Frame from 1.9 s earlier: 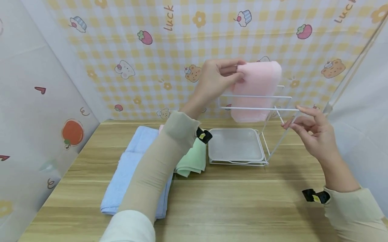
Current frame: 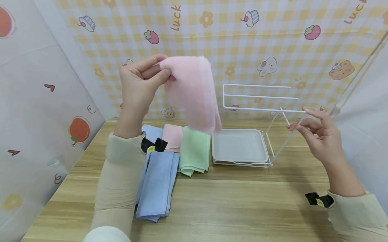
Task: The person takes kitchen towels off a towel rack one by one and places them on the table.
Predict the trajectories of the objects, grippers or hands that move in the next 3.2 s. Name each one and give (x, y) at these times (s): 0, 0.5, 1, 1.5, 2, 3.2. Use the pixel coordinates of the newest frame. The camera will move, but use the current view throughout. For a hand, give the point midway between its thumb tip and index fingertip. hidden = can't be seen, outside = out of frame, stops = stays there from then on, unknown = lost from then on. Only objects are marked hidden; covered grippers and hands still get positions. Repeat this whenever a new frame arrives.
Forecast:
pink kitchen towel: (194, 91) (187, 122) (192, 147) (194, 170) (192, 189) (192, 192)
left hand: (168, 63) (172, 95) (176, 124) (178, 143) (178, 157) (180, 162)

